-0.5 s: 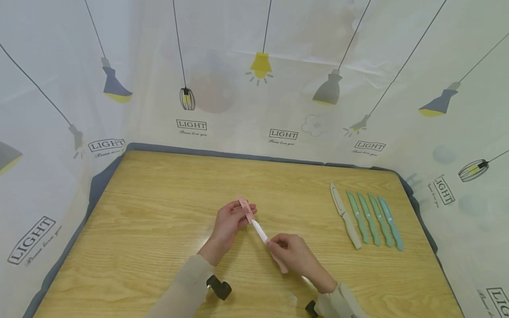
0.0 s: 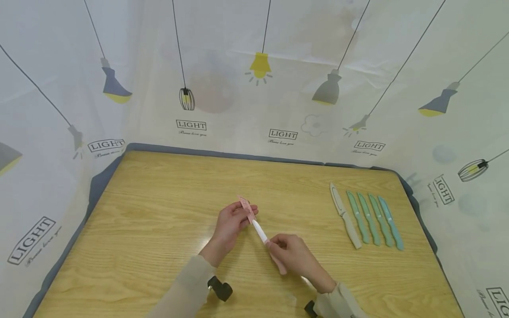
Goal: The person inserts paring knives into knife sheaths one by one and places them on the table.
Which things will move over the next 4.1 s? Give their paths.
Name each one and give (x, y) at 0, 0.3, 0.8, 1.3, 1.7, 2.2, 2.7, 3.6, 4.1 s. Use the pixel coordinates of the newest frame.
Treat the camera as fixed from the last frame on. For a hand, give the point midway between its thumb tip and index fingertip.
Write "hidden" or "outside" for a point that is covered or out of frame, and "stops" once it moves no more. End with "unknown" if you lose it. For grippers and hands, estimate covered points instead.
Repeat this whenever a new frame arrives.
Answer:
pink-handled paring knife: (268, 245) (268, 245) (267, 243) (265, 240) (264, 238) (264, 235) (264, 234) (265, 233) (282, 231)
pink knife sheath: (247, 210) (248, 210) (252, 212) (253, 212) (254, 213) (256, 213) (257, 215) (259, 219) (275, 214)
left hand: (250, 204) (251, 205) (254, 206) (256, 207) (257, 207) (259, 208) (260, 210) (260, 212) (255, 208)
right hand: (267, 242) (266, 241) (265, 239) (264, 237) (264, 236) (263, 233) (263, 230) (265, 232) (278, 229)

